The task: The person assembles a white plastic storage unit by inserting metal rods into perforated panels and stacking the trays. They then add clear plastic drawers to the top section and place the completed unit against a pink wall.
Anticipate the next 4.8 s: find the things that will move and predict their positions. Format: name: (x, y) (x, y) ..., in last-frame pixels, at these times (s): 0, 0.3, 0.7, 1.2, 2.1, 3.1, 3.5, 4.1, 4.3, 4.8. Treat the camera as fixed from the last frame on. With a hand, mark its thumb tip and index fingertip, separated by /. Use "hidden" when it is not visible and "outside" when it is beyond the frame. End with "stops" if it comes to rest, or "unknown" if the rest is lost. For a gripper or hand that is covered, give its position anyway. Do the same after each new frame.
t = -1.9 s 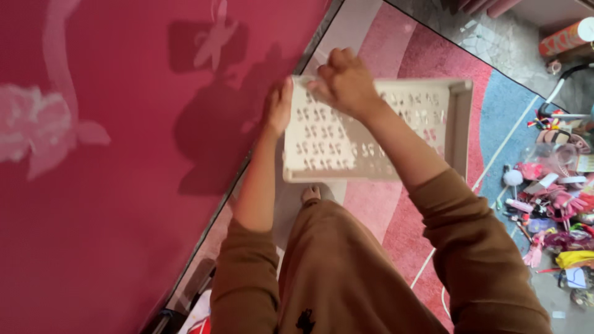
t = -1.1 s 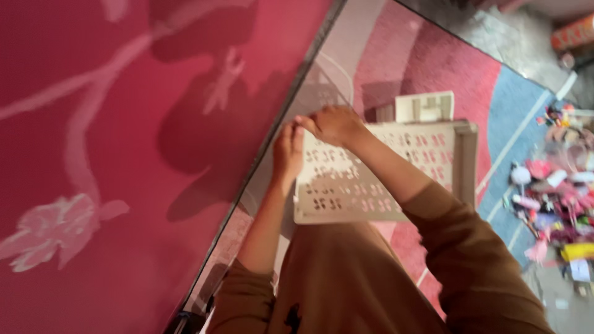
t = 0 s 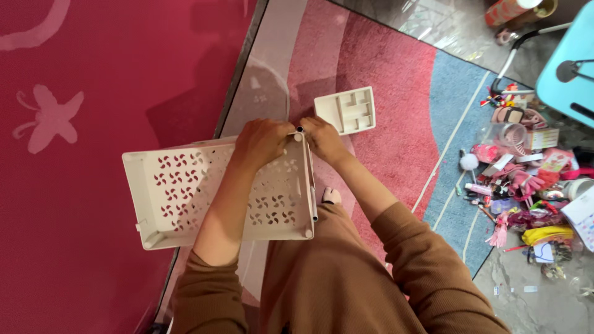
white perforated tiered storage rack: (219, 191) (225, 191) (226, 190) (225, 190) (226, 191) (230, 187) stops
left hand: (286, 138)/(291, 136) (285, 133)/(292, 127) (283, 136)/(289, 131) (287, 136)/(289, 134) (280, 138)/(286, 135) (295, 126)/(290, 112) (303, 143)/(296, 113) (305, 144)/(299, 116) (302, 141)/(296, 115) (313, 221)/(303, 212)
right hand: (305, 135)/(305, 130) (307, 140)/(300, 130) (308, 138)/(300, 129) (307, 137)/(301, 128) (305, 135)/(301, 127) (309, 139)/(305, 129) (298, 136)/(293, 129) (296, 137)/(293, 131) (295, 133)/(291, 123) (327, 216)/(314, 205)

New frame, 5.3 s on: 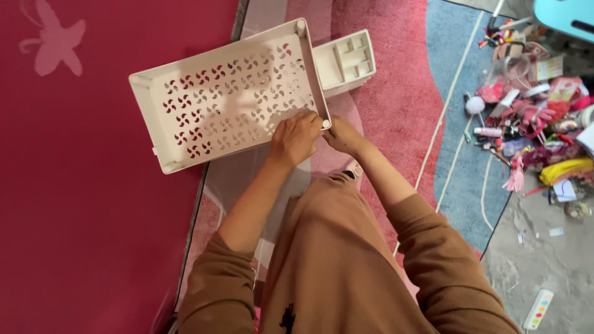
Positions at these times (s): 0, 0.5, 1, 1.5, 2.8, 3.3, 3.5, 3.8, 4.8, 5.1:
white perforated tiered storage rack: (232, 98) (236, 100) (233, 98) (214, 86) (217, 87) (215, 86) (207, 83) (218, 82) (204, 90) (226, 79)
left hand: (314, 130)/(314, 127) (312, 136)/(315, 128) (308, 132)/(316, 121) (242, 103)/(214, 74) (209, 74)/(185, 33) (207, 72)/(185, 28) (205, 78)/(169, 18) (185, 143)/(159, 82) (157, 121)/(130, 101) (167, 127)/(163, 116)
right hand: (322, 131)/(317, 125) (319, 135)/(318, 128) (318, 129)/(312, 118) (284, 59)/(302, 37) (256, 26)/(248, 17) (249, 21)/(248, 21) (247, 35)/outside (283, 111)/(253, 46) (275, 87)/(270, 57) (307, 94)/(304, 83)

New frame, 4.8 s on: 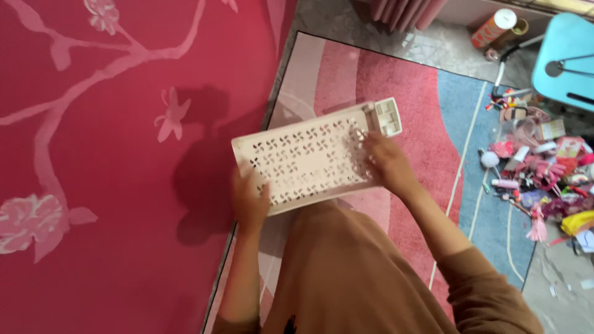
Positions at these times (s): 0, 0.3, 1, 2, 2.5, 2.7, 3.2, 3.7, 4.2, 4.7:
white perforated tiered storage rack: (311, 160) (320, 152) (325, 145) (322, 78) (312, 62) (315, 54) (323, 37) (326, 31) (314, 19) (309, 12)
left hand: (267, 183)/(253, 167) (263, 187)/(259, 178) (262, 145)/(257, 139) (260, 79)/(261, 77) (254, 63)/(254, 60) (256, 59)/(256, 59) (263, 51)/(262, 49) (259, 38)/(256, 34) (249, 19)/(250, 17) (244, 13)/(247, 10)
right hand: (366, 158)/(367, 137) (388, 164)/(383, 155) (388, 151)/(383, 146) (382, 96)/(379, 86) (375, 82)/(372, 73) (378, 74)/(375, 65) (387, 50)/(381, 42) (389, 45)/(383, 39) (382, 31)/(372, 27) (384, 25)/(373, 20)

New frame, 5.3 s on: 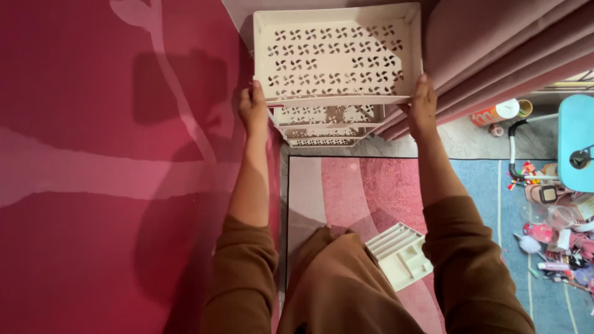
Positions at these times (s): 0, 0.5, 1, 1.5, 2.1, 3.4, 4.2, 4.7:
white perforated tiered storage rack: (336, 69) (336, 63) (351, 125) stops
white drawer organizer with divided top: (401, 257) (401, 257) (401, 257) (401, 257) (401, 257) (346, 177) (349, 162) (350, 158)
clear plastic drawer: hidden hidden hidden hidden hidden (351, 200) (355, 182) (394, 215)
left hand: (255, 87)/(258, 94) (252, 81)/(257, 86) (277, 127)/(277, 132) (347, 216)/(343, 210) (387, 245)/(368, 237) (326, 184)/(321, 173) (329, 162)/(326, 153) (331, 154)/(327, 147)
right hand: (423, 80)/(407, 82) (428, 74)/(412, 69) (432, 96)/(421, 93) (423, 210)/(419, 212) (434, 239)/(454, 232) (376, 191)/(377, 185) (355, 188)/(354, 187) (399, 235)/(405, 233)

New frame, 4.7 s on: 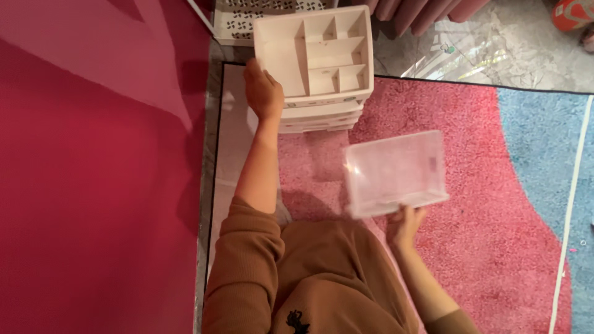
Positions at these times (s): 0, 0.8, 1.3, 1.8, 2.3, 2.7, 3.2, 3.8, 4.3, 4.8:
white drawer organizer with divided top: (314, 65) (314, 59) (316, 58) (315, 52) (319, 49) (313, 54) (259, 105) (265, 113) (249, 104) (229, 104)
clear plastic drawer: (395, 173) (414, 168) stops
clear plastic drawer: hidden (322, 124) (399, 172) (434, 142) stops
clear plastic drawer: hidden hidden hidden hidden (323, 132) (337, 170) (390, 122) (362, 101) (355, 112) (334, 114)
left hand: (266, 72)/(255, 58) (265, 69)/(255, 58) (266, 60)/(257, 51) (267, 58)/(256, 48) (269, 56)/(261, 51) (263, 60)/(254, 53) (208, 112)/(192, 96) (266, 156)/(238, 150) (254, 145)/(236, 147) (341, 177)/(335, 160)
right hand: (404, 204)/(414, 198) (319, 124)/(319, 131) (400, 200)/(396, 196) (385, 157)/(385, 159) (326, 128)/(326, 131) (358, 195)/(363, 194) (390, 157)/(401, 157) (364, 128)/(377, 128) (361, 135)/(368, 133) (333, 156)/(328, 139)

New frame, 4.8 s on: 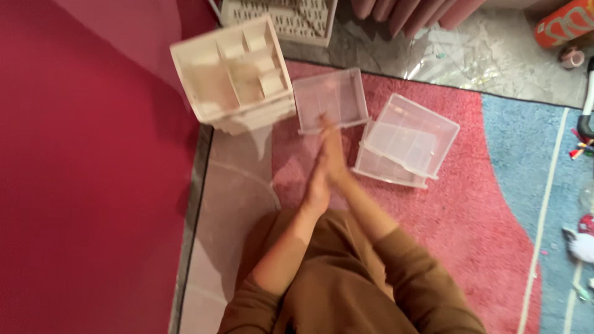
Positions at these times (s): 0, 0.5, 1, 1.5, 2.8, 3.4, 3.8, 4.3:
white drawer organizer with divided top: (235, 74) (235, 74) (233, 85) (224, 88) (213, 76) (218, 83) (216, 79) (214, 78)
clear plastic drawer: (411, 137) (411, 137) (411, 137) (411, 137) (411, 137) (389, 150) (256, 155) (239, 135)
clear plastic drawer: (330, 100) (330, 100) (328, 102) (342, 116) (238, 110) stops
left hand: (331, 156)/(327, 141) (253, 151)/(235, 144) (223, 126)/(210, 127) (204, 118)/(187, 118) (191, 112)/(183, 112) (190, 106)/(182, 107) (186, 101)/(178, 100) (185, 104)/(178, 102)
right hand: (326, 137)/(323, 121) (340, 129)/(354, 130) (336, 121)/(337, 126) (356, 146)/(365, 147) (246, 120)/(247, 110) (379, 179)/(370, 172) (269, 189)/(257, 184) (236, 153)/(222, 143)

